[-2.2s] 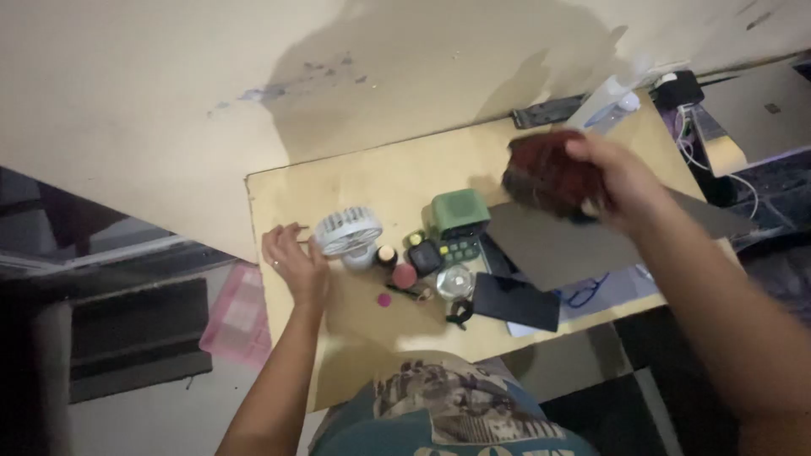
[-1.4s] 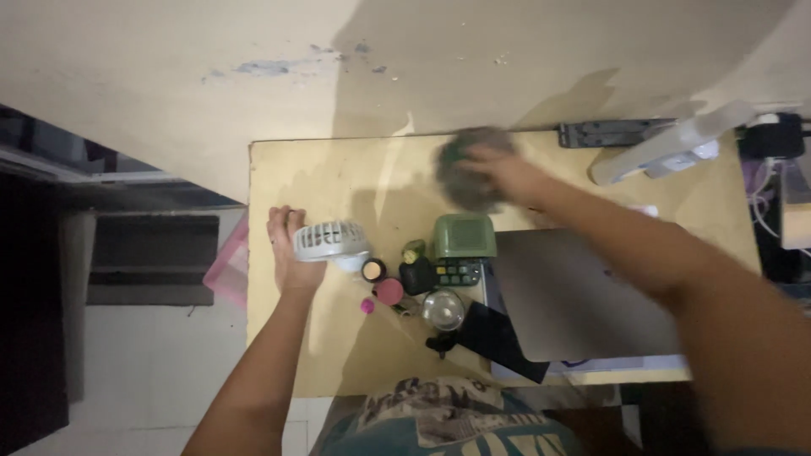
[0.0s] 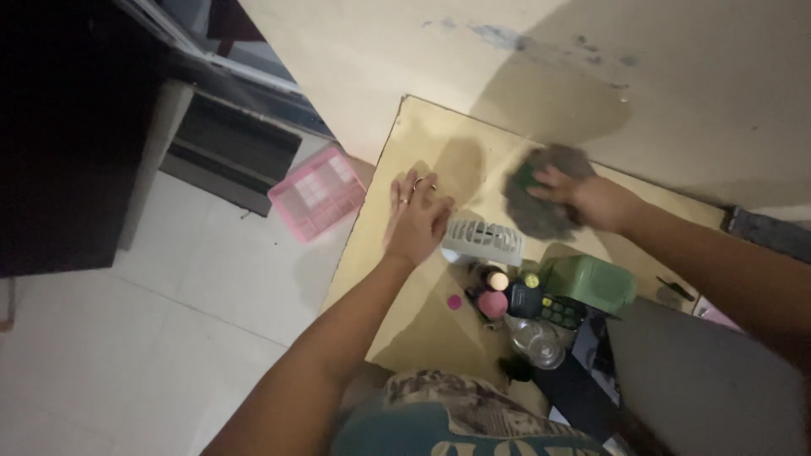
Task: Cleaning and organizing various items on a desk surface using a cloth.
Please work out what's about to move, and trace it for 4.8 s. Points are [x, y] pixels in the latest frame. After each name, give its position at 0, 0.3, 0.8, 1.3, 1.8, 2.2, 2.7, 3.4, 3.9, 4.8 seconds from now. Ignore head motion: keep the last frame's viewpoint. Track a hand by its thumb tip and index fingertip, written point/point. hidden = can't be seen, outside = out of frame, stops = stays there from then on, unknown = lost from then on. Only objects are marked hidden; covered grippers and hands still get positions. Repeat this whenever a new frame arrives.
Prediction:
dark camouflage cloth: [547, 193] [414, 125] [602, 215] [433, 130] [511, 138] [504, 163] [494, 196] [556, 171] [516, 294] [484, 310]
left hand: [446, 216]/[451, 204] [445, 217]/[445, 208] [444, 211]/[440, 205] [440, 222]/[438, 215] [430, 252]/[425, 248] [447, 263]/[445, 257] [428, 231]/[420, 230] [501, 232]/[492, 231] [510, 220]/[504, 212] [515, 266]/[513, 260]
right hand: [570, 214]/[527, 193] [437, 136]/[404, 122] [598, 207]/[601, 210] [461, 139]/[420, 125] [531, 144]/[510, 138] [481, 128]/[496, 91] [455, 209]/[481, 174] [514, 161]/[554, 139] [490, 304]/[508, 268] [473, 319]/[490, 294]

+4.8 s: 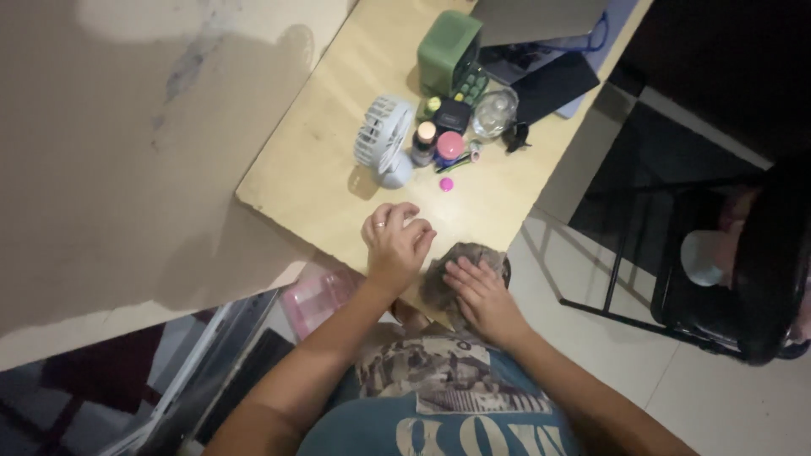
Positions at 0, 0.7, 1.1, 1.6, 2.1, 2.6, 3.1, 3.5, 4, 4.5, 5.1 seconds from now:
dark camouflage cloth: [464, 279] [471, 242] stops
green retro speaker: [451, 56] [451, 56] [451, 56] [479, 80] [481, 54] outside outside outside outside stops
white portable fan: [385, 139] [385, 139] [385, 139] [385, 139] [385, 139] [385, 139] [387, 170] [386, 172] [392, 157] [398, 80] outside
left hand: [433, 237]/[427, 234] [437, 211]/[438, 207] [443, 212]/[450, 193] [437, 202]/[436, 190] [388, 204]/[387, 195] [385, 167]/[368, 159] [380, 188]/[359, 178] [376, 184]/[358, 175] [376, 169]/[363, 160] [369, 177]/[365, 170] [367, 178]/[364, 174]
right hand: [469, 289]/[453, 263] [471, 206]/[470, 196] [500, 65]/[491, 56] [492, 77]/[442, 44] [504, 47]/[455, 3] outside outside outside [427, 76]/[373, 26] [416, 78]/[368, 38] outside

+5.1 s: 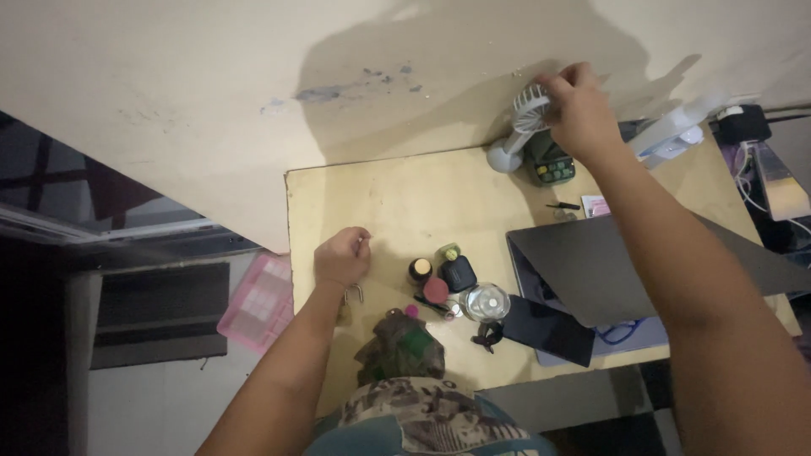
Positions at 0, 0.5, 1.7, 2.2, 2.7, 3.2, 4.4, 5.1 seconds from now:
small black case: [457, 274] [457, 274] [447, 267] [450, 266] [455, 228] [462, 228] [507, 168] [489, 177]
small green bottle with yellow cap: [450, 253] [450, 253] [446, 249] [424, 224] [423, 241] [429, 232] [452, 267] [452, 267]
left hand: [366, 241]/[366, 237] [367, 239]/[368, 236] [441, 256]/[459, 237] [427, 239]/[434, 215] [423, 253]/[429, 220] [426, 245]/[433, 220] [415, 231]/[424, 219] [419, 270]/[430, 242]
right hand: [549, 122]/[537, 83] [537, 122]/[534, 82] [443, 278]/[466, 242] [449, 261]/[468, 239] [480, 214]/[475, 203] [475, 209]/[480, 211] [512, 174]/[514, 152] [441, 218]/[449, 193]

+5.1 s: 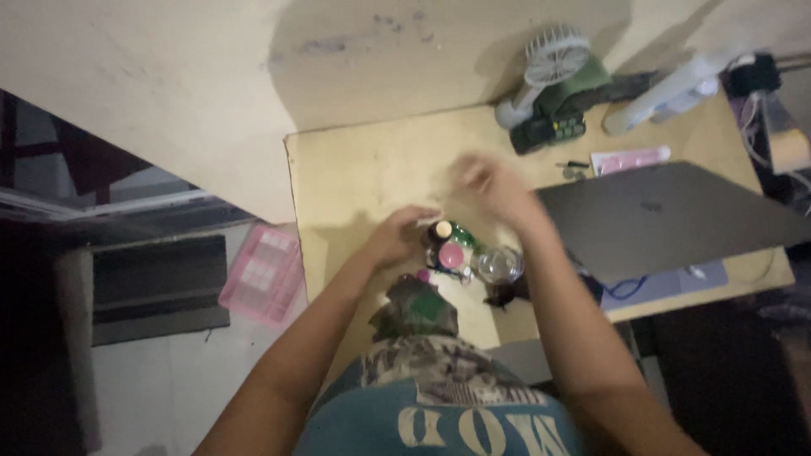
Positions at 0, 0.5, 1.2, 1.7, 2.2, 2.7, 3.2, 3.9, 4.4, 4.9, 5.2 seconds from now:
small black case: [531, 136] [531, 136] [531, 136] [531, 136] [531, 136] hidden hidden [499, 131] [510, 133] [515, 127] [515, 127]
small green bottle with yellow cap: [464, 237] [464, 237] [464, 237] [445, 233] [446, 198] [476, 123] [472, 112] [479, 101] stops
dark bottle with tan cap: [438, 234] [467, 167] [483, 111] [476, 88] stops
blue jar with pink lid: [450, 256] [450, 256] [450, 256] [437, 262] [422, 233] [433, 172] [442, 121] [473, 136] [487, 131] [487, 122] [487, 122]
clear glass jar: [498, 265] [498, 265] [498, 265] [498, 265] [498, 265] [498, 265] [498, 265] [498, 265] [498, 265] [470, 257] [466, 255]
left hand: [429, 243]/[440, 215] [405, 243]/[421, 217] [405, 239]/[418, 216] [429, 273]/[441, 244] [428, 251]/[429, 220] [442, 188]/[436, 158] [451, 141]/[439, 115] [480, 161]/[467, 130] [484, 156]/[469, 124] [465, 247]/[468, 223] [457, 264]/[469, 233]
right hand: [454, 189]/[460, 164] [473, 165]/[478, 142] [490, 107]/[497, 81] [447, 225]/[453, 216] [441, 210]/[463, 188] [467, 134]/[490, 118] [473, 126]/[489, 118] [506, 135]/[512, 131] [503, 145]/[503, 136] [468, 280]/[476, 239] [470, 276]/[472, 241]

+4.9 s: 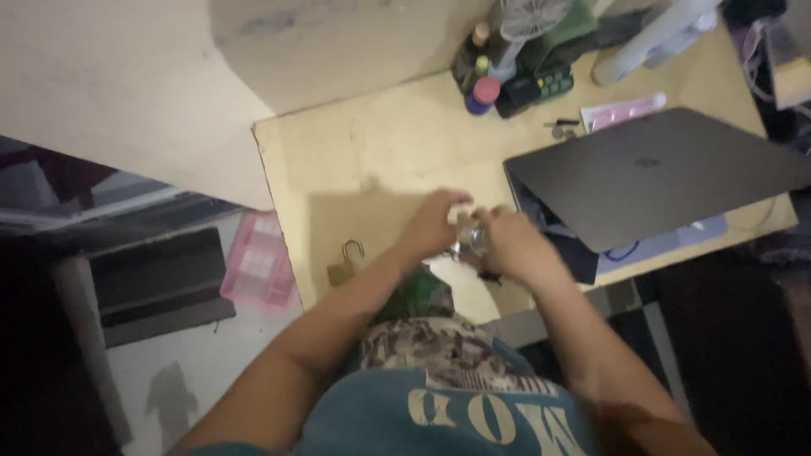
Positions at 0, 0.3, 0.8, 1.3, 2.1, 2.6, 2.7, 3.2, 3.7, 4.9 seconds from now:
clear glass jar: [471, 237] [467, 235] [431, 125] [439, 84] stops
black spout lid: [490, 275] [490, 275] [490, 275] [490, 275] [490, 275] [490, 275] [489, 251] [454, 227] [423, 137] [448, 41]
left hand: [466, 226]/[467, 201] [459, 244]/[469, 211] [442, 213]/[434, 182] [418, 217]/[406, 181] [424, 235]/[429, 214] [437, 243]/[442, 230] [442, 246]/[443, 231] [448, 253]/[446, 223] [421, 153]/[414, 136] [449, 69]/[447, 35]
right hand: [471, 261]/[477, 217] [473, 257]/[472, 220] [430, 143]/[429, 114] [430, 97]/[425, 69] [438, 123]/[443, 97] [497, 245]/[496, 225] [491, 266]/[490, 238] [453, 227]/[466, 198] [435, 189]/[446, 165] [440, 196]/[444, 187]

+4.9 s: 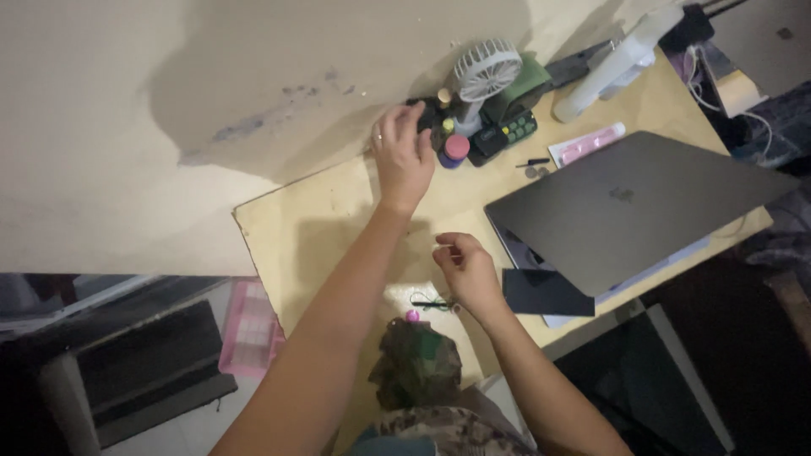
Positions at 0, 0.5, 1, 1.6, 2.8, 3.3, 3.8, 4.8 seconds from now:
pink and white tube: [587, 144] [587, 144] [589, 152] [554, 165] [416, 181] [415, 171] [412, 166] [425, 175]
tall white bottle with blue label: [611, 67] [611, 67] [611, 67] [611, 67] [611, 67] [611, 67] [587, 107] [363, 154]
left hand: [426, 133]/[420, 104] [462, 211]/[452, 184] [558, 181]/[558, 167] [559, 177]/[551, 162] [418, 189]/[408, 175] [424, 182]/[402, 173] [422, 183]/[393, 175] [382, 185]/[351, 167]
right hand: [438, 250]/[440, 239] [495, 290]/[494, 272] [619, 168]/[606, 157] [582, 156]/[570, 152] [502, 211]/[496, 196] [553, 158]/[552, 146] [615, 74]/[610, 58] [347, 132]/[343, 103]

